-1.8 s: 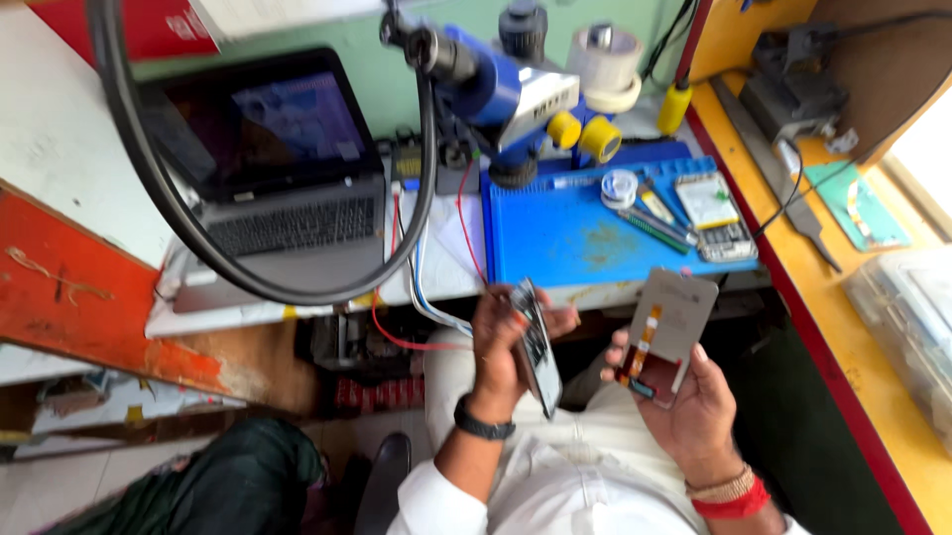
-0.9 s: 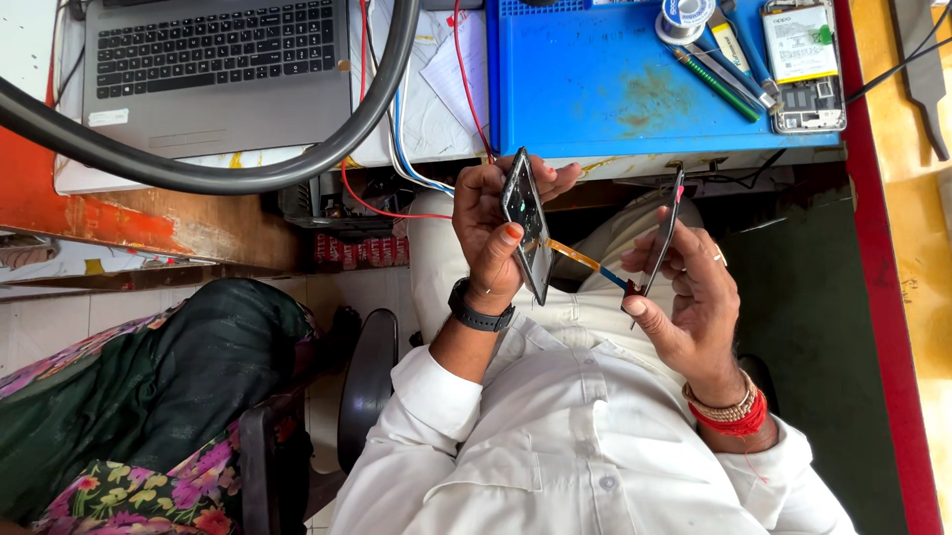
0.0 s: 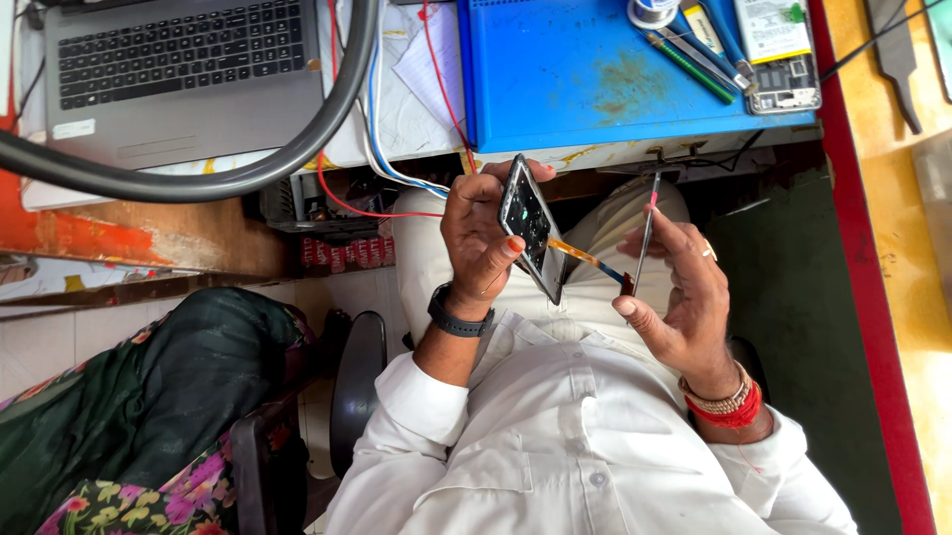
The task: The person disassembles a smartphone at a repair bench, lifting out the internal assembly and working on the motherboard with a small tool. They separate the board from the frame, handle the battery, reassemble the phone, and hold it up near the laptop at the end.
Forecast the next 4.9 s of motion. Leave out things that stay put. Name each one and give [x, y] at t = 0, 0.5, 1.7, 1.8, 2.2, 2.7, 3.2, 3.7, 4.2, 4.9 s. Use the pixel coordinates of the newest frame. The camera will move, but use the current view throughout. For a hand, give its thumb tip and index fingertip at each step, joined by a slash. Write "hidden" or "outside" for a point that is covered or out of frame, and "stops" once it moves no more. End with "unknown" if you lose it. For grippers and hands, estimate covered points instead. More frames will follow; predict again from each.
smartphone chassis with motherboard: [533, 229] [565, 237] [561, 239] [559, 236] [528, 191] [524, 199] [527, 208] [563, 199] [601, 223] [579, 229]
phone display panel with flex cable: [647, 241] [618, 242] [572, 238] [570, 234] [533, 186] [529, 194] [532, 205] [570, 197] hidden hidden
left hand: [520, 245]/[506, 193] [560, 255]/[541, 205] [563, 251]/[552, 199] [558, 247]/[548, 196] [471, 169]/[494, 125] [466, 169]/[499, 120] [470, 178]/[499, 138] [555, 172]/[546, 152] [570, 184]/[552, 185] [547, 192]/[545, 194]
right hand: [611, 304]/[648, 210] [596, 303]/[628, 212] [556, 306]/[585, 215] [552, 305]/[582, 212] [611, 267]/[591, 197] [577, 265]/[561, 232] [576, 270]/[564, 247] [576, 265]/[579, 212] [661, 234]/[609, 214] [629, 237]/[601, 223]

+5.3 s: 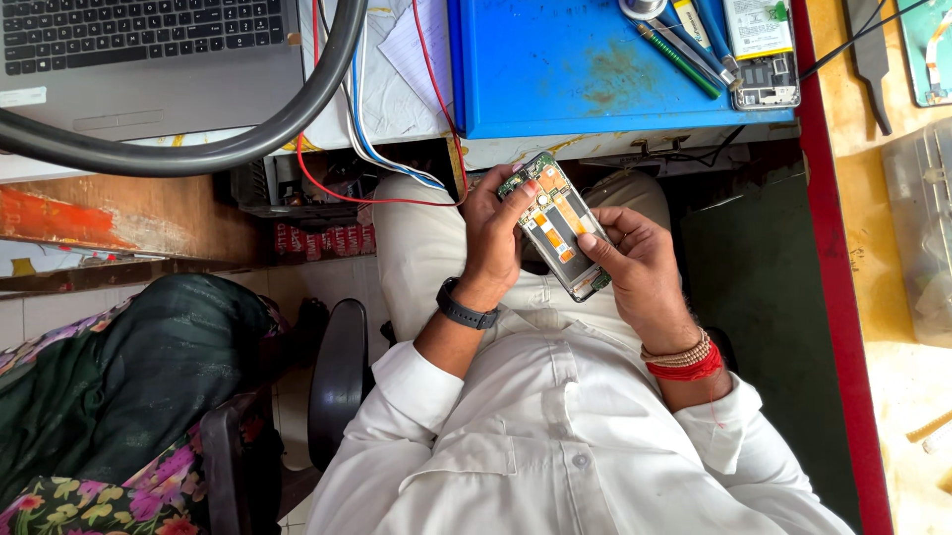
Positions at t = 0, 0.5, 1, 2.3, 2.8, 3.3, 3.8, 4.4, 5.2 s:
left hand: [530, 185]/[536, 167] [513, 198]/[558, 138] [515, 205]/[563, 148] [531, 217]/[560, 143] [536, 222]/[557, 147] [531, 222]/[555, 150] [536, 222]/[560, 152] [539, 230]/[567, 159] [518, 208]/[549, 144]
right hand: [582, 238]/[577, 219] [588, 228]/[579, 227] [600, 225]/[583, 219] [545, 250]/[562, 238] [544, 257]/[559, 241] [551, 251]/[552, 242] [557, 253]/[548, 242] [556, 259]/[548, 247] [557, 254]/[559, 238]

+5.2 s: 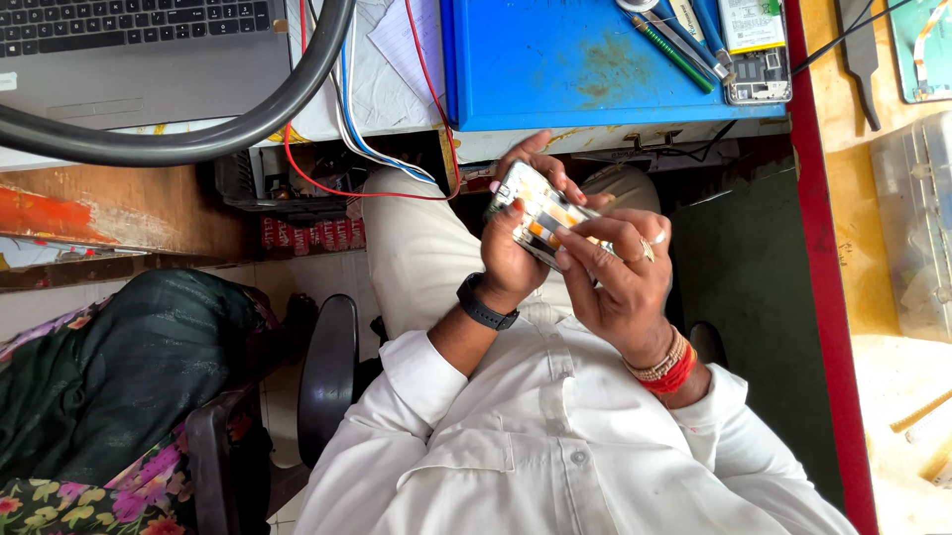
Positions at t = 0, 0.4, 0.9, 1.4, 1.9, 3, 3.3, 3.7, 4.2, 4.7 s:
smartphone chassis with motherboard: [552, 220] [538, 216] [539, 204] [510, 194] [508, 194] [505, 189] [501, 192] [490, 196] [511, 222] [510, 212]
white phone battery with green tab: [753, 22] [753, 22] [753, 22] [753, 22] [747, 8] outside [712, 154] [617, 331] [547, 232] [535, 233]
left hand: [514, 204]/[544, 139] [490, 197]/[512, 130] [530, 213]/[491, 124] [496, 195]/[472, 103] [489, 192]/[480, 97] [477, 191]/[478, 87] [474, 195]/[475, 92] [462, 201]/[460, 95] [495, 230]/[500, 119] [496, 225]/[500, 111]
right hand: [553, 251]/[555, 234] [535, 266]/[542, 252] [555, 269]/[546, 240] [645, 149]/[661, 136] outside/[782, 1] outside [745, 118]/[721, 125] [629, 322]/[622, 305] [573, 239]/[579, 210] [555, 232]/[557, 202]

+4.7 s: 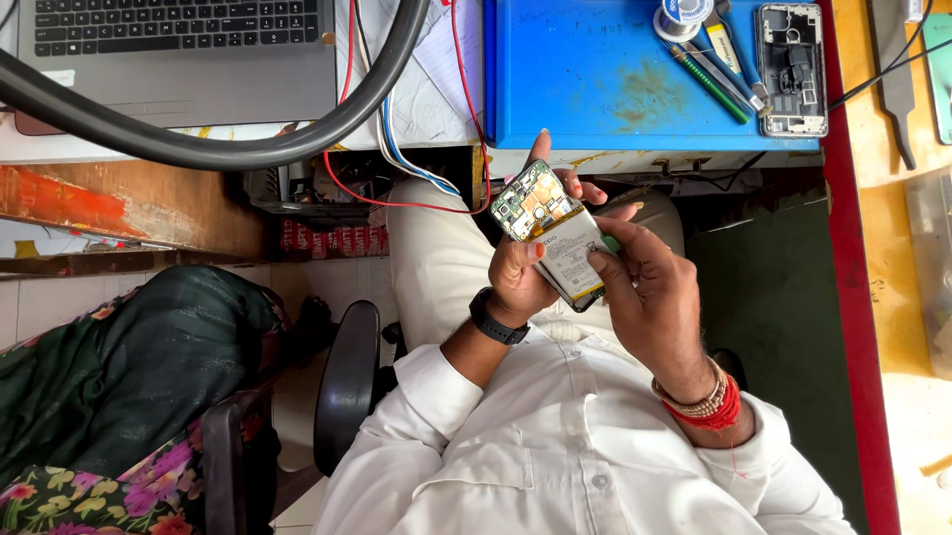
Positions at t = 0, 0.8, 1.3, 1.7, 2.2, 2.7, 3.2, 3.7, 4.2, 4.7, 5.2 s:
smartphone chassis with motherboard: [552, 233] [550, 236] [554, 237] [556, 243] [559, 244] [561, 246] [568, 248] [563, 231] [561, 227] [603, 215] [618, 225]
phone display panel with flex cable: hidden hidden hidden hidden hidden hidden hidden hidden hidden [592, 213] [613, 225]
left hand: [540, 246]/[546, 134] [534, 245]/[546, 141] [531, 245]/[550, 140] [537, 255]/[557, 144] [550, 255]/[567, 146] [553, 258]/[569, 150] [557, 256]/[576, 147] [540, 224]/[559, 138] [507, 202]/[550, 135] [598, 187]/[586, 152] [616, 187]/[610, 164]
right hand: [594, 256]/[597, 226] [586, 255]/[595, 230] [590, 249]/[601, 233] [586, 250]/[597, 240] [595, 244]/[576, 221] [588, 243]/[578, 221] [597, 237]/[586, 220] [558, 262]/[557, 229] [550, 266]/[561, 218] [612, 248]/[603, 204] [650, 237]/[620, 196]

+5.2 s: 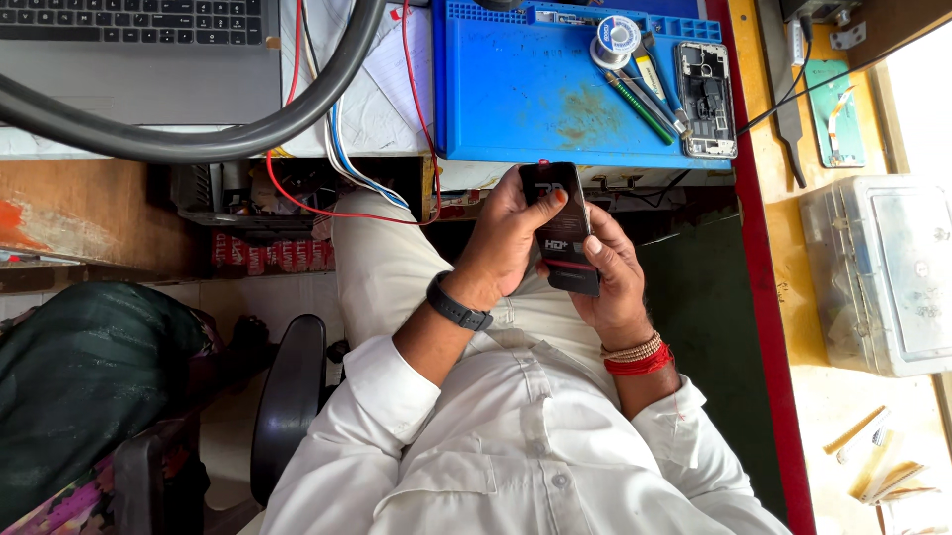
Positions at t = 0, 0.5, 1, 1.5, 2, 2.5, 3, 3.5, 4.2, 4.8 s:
smartphone chassis with motherboard: [564, 229] [564, 234] [562, 232] [560, 232] [563, 224] [551, 216] [548, 229] [543, 237] stops
phone display panel with flex cable: [559, 229] [559, 234] [558, 232] [556, 232] [554, 225] [543, 220] [541, 233] [538, 241] stops
left hand: [561, 193]/[555, 172] [562, 204]/[551, 177] [560, 204]/[546, 176] [562, 205]/[546, 179] [550, 214]/[542, 173] [549, 217]/[533, 190] [547, 230]/[526, 204] [531, 230]/[518, 205] [536, 237]/[519, 213] [542, 242]/[520, 215]
right hand: [593, 240]/[565, 203] [600, 242]/[561, 205] [597, 240]/[561, 205] [595, 243]/[569, 214] [572, 253]/[560, 220] [558, 249]/[556, 219] [551, 252]/[553, 224] [566, 247]/[567, 241] [557, 249]/[557, 247] [557, 251]/[558, 248]

